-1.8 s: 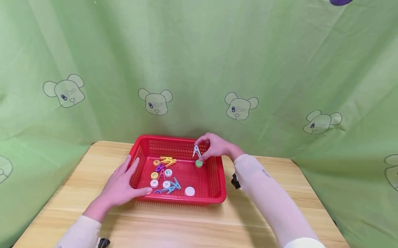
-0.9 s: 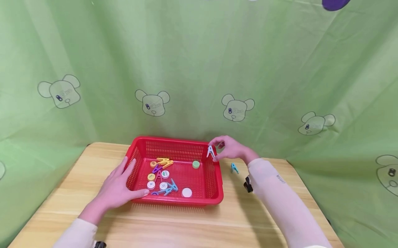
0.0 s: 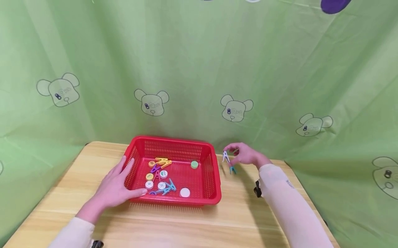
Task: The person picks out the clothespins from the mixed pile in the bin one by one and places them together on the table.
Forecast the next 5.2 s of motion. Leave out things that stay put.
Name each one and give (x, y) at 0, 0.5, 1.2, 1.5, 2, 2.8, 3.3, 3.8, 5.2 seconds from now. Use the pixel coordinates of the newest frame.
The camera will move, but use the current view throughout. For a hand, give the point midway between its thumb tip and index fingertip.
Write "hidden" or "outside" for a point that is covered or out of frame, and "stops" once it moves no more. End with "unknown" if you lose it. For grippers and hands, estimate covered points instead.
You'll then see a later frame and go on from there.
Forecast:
pale lavender clothespin: (225, 156) (231, 159) (236, 164) (240, 165) (241, 167) stops
right hand: (235, 158) (240, 160) (245, 164) (249, 166) (250, 168) (250, 169) (250, 168) (250, 168) (235, 156)

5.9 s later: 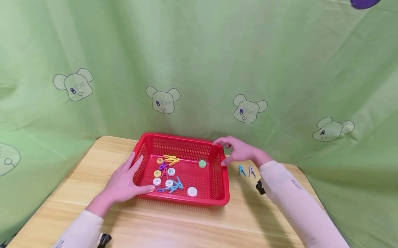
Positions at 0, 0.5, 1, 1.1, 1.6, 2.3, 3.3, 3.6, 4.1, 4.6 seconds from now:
right hand: (226, 154) (213, 156) (203, 157) (202, 157) (196, 159) (190, 159) (184, 171) stops

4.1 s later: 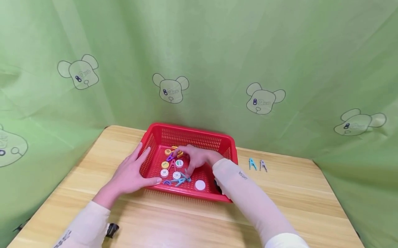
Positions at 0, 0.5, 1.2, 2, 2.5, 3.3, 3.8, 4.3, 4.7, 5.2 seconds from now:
light blue clothespin: (186, 177) (186, 176) (186, 170) (186, 169) (187, 168) (188, 165) stops
right hand: (189, 165) (190, 166) (194, 161) (197, 167) stops

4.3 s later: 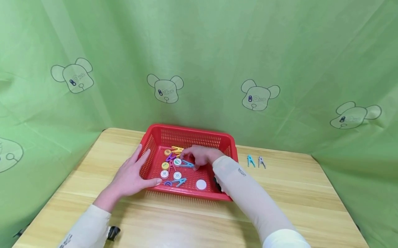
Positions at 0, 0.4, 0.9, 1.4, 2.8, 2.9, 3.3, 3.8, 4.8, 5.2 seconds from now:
light blue clothespin: (188, 165) (188, 164) (188, 164) (187, 162) (211, 141) (215, 141) (229, 143) (245, 147) (272, 164) (275, 168)
right hand: (196, 163) (196, 164) (197, 164) (196, 160) (222, 142) (225, 142) (240, 144) (256, 149) (282, 165) (285, 170)

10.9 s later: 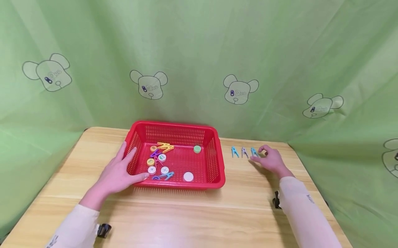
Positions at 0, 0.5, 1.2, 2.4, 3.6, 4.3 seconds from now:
right hand: (263, 155) (260, 145) (245, 129) (205, 120) (179, 138) (172, 148)

